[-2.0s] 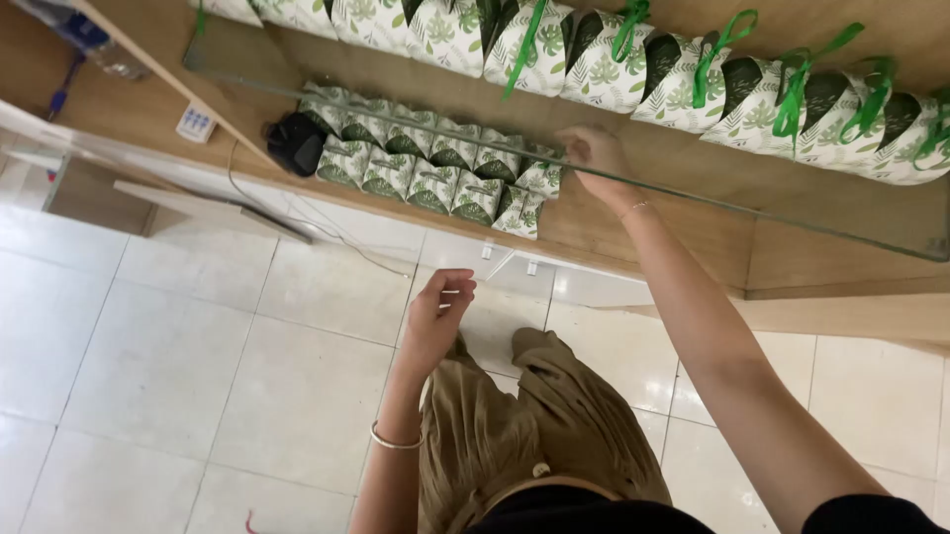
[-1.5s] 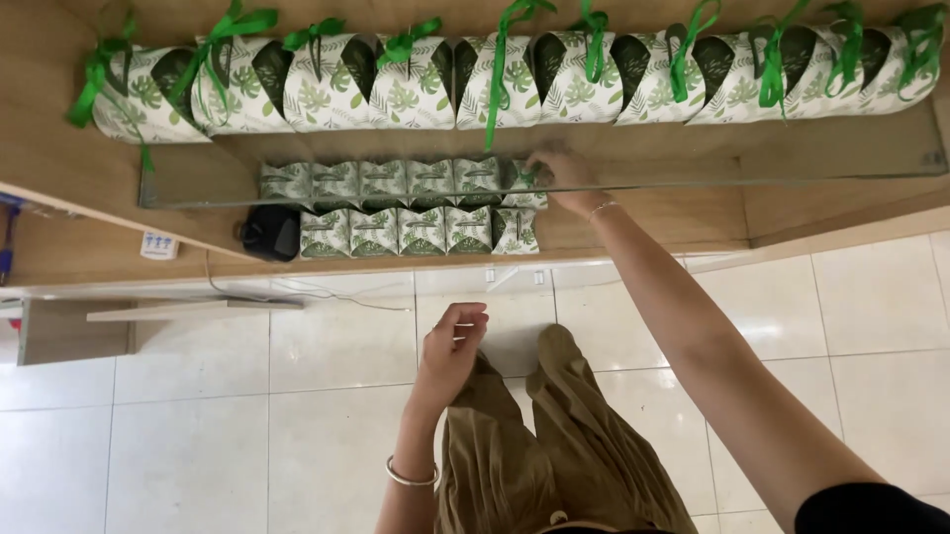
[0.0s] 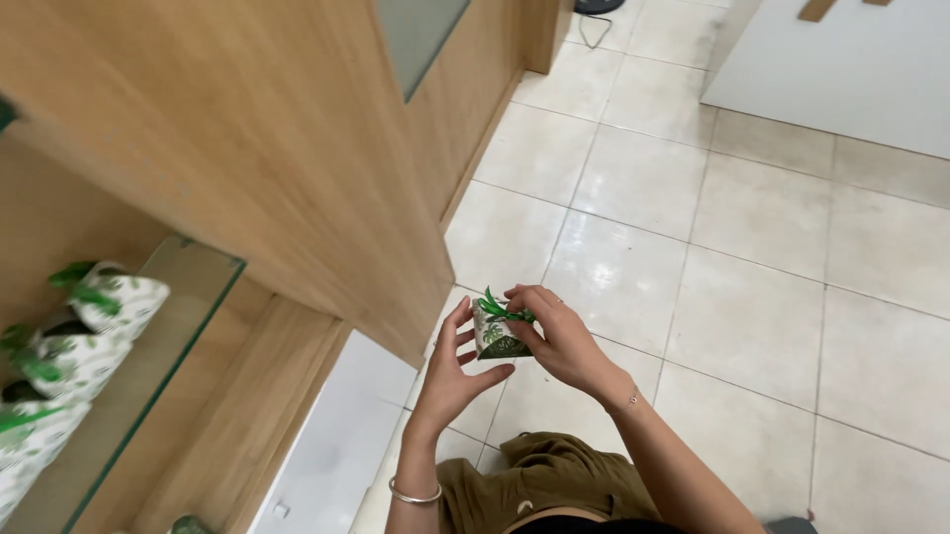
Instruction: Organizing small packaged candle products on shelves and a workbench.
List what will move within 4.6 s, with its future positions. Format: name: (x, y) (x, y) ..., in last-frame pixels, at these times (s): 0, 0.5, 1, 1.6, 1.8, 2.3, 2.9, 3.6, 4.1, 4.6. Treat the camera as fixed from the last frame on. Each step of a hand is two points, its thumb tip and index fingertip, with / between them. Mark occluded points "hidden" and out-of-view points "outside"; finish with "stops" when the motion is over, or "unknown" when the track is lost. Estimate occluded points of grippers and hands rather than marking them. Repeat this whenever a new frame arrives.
green and white leaf-print gift box with ribbon: (502, 329) (635, 256) (649, 70) outside outside outside outside outside outside outside
left hand: (513, 370)/(467, 297) (623, 280)/(610, 231) (639, 62)/(628, 65) outside outside outside outside outside outside outside
right hand: (511, 324)/(513, 312) (651, 237)/(651, 224) (674, 64)/(681, 55) outside outside outside outside outside outside outside

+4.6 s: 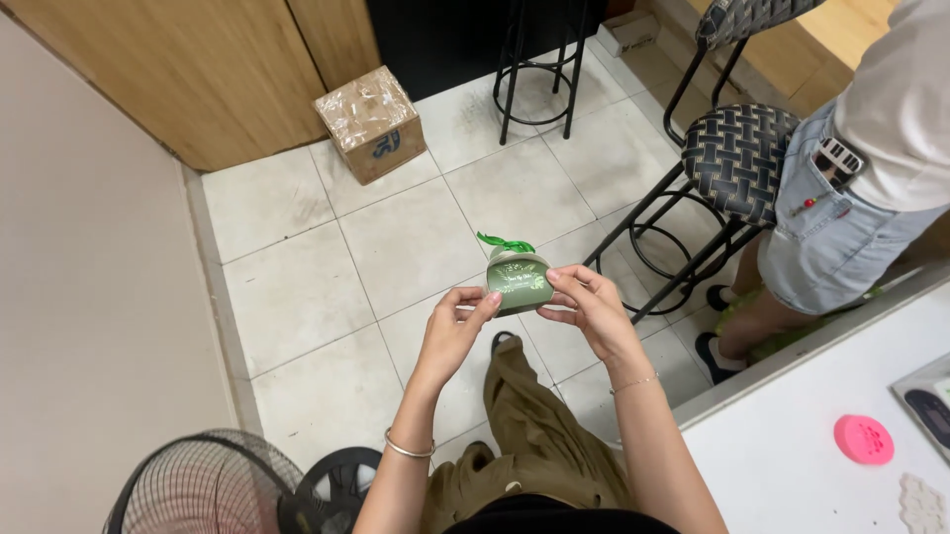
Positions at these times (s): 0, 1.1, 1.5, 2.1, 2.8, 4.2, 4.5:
green and white leaf-print gift box with ribbon: (518, 282) outside outside outside outside outside outside
left hand: (497, 296)/(484, 292) outside/(573, 11) outside outside outside outside outside
right hand: (557, 273)/(548, 278) outside outside outside outside outside outside

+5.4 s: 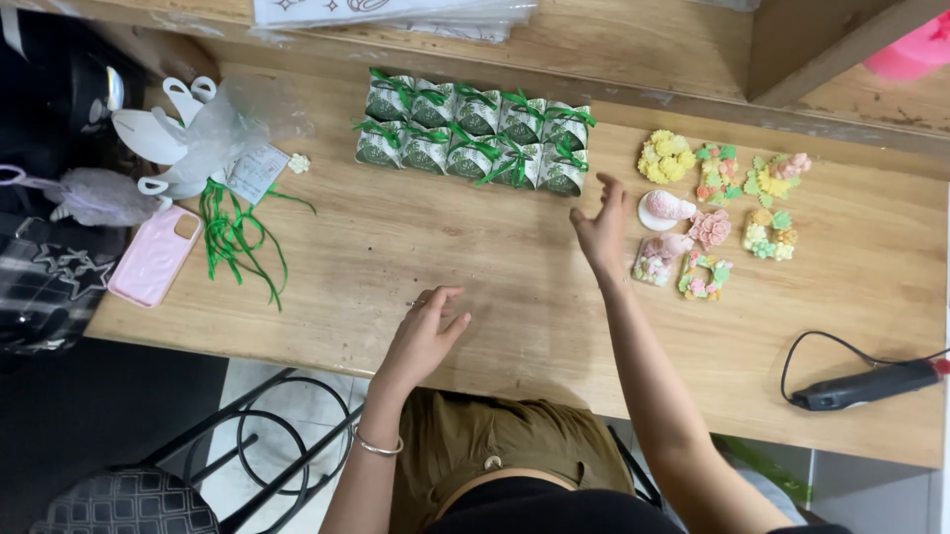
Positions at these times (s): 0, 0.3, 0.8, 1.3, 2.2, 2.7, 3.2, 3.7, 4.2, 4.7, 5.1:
left hand: (468, 316)/(458, 291) (472, 318)/(460, 295) (372, 402)/(353, 382) outside outside outside outside outside outside outside outside
right hand: (573, 211)/(602, 174) (546, 284)/(540, 270) (439, 339)/(430, 329) (231, 529)/(215, 522) outside outside outside outside outside outside outside

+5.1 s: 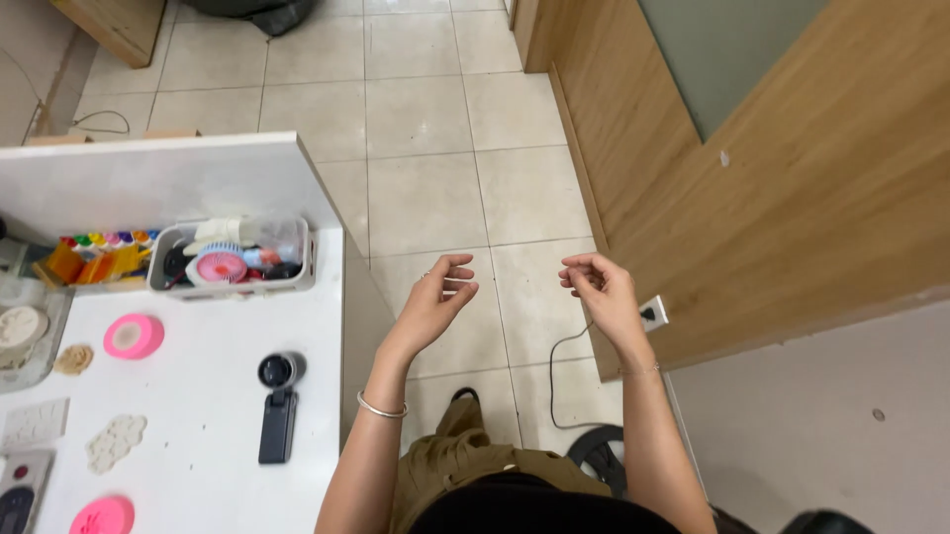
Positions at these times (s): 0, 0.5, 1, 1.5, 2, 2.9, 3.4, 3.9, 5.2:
left hand: (474, 284)/(471, 260) (490, 105)/(485, 93) outside outside outside outside outside outside outside
right hand: (572, 273)/(565, 268) (567, 113)/(560, 113) outside outside outside outside outside outside outside

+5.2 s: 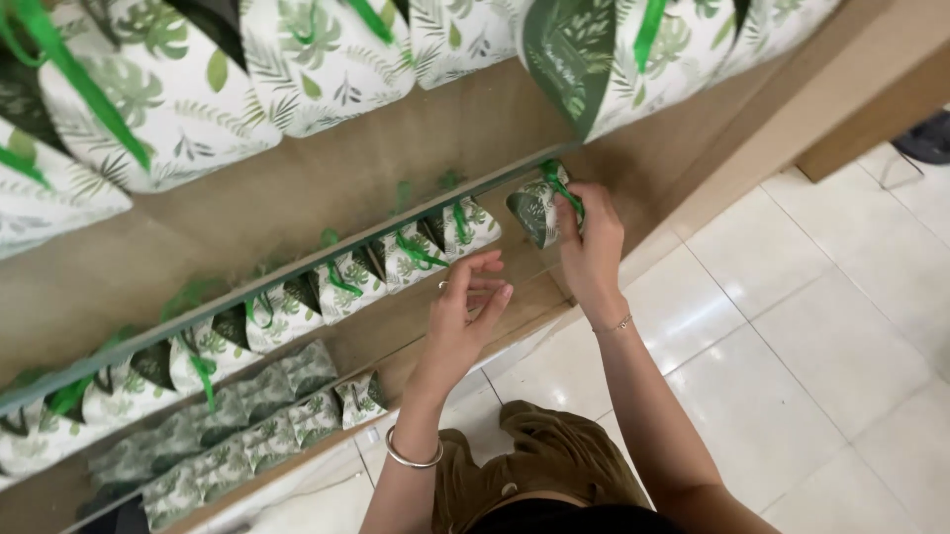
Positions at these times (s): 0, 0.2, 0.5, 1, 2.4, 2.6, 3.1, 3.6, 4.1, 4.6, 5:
green and white leaf-print gift box with ribbon: (540, 211) (596, 271) (652, 389) (781, 401) outside outside outside outside outside outside outside
left hand: (509, 290)/(496, 254) (568, 331)/(532, 250) (644, 411)/(646, 327) (779, 405)/(759, 362) outside outside outside outside outside outside outside
right hand: (562, 197)/(571, 192) (635, 256)/(637, 249) (695, 376)/(682, 366) (840, 440)/(856, 400) outside outside outside outside outside outside outside

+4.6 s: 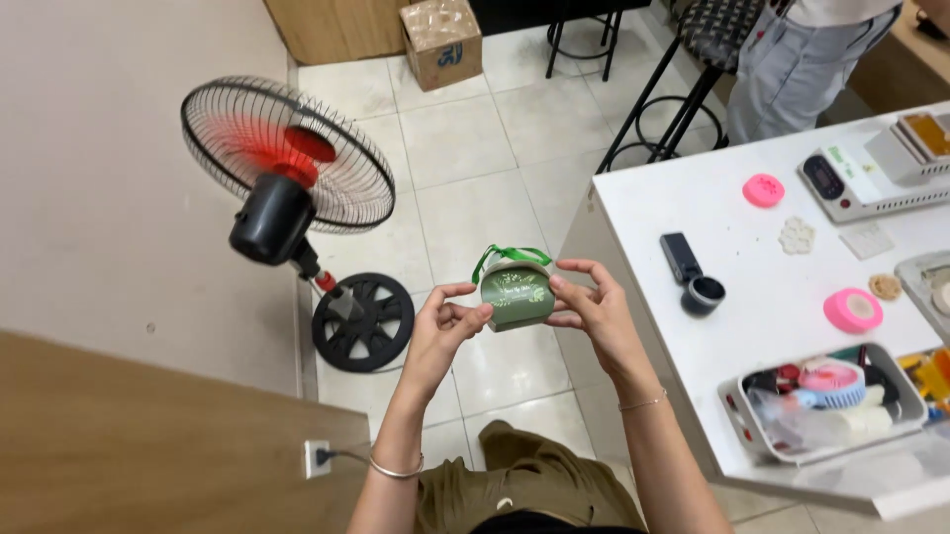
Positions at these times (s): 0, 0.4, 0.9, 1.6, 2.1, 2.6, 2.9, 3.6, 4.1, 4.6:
green and white leaf-print gift box with ribbon: (517, 294) (522, 160) (518, 10) outside outside outside outside outside outside outside
left hand: (486, 309)/(475, 289) (496, 167)/(488, 174) (495, 9)/(491, 26) outside outside outside outside outside outside outside
right hand: (558, 277)/(559, 261) (554, 148)/(549, 156) (545, 5)/(540, 18) outside outside outside outside outside outside outside

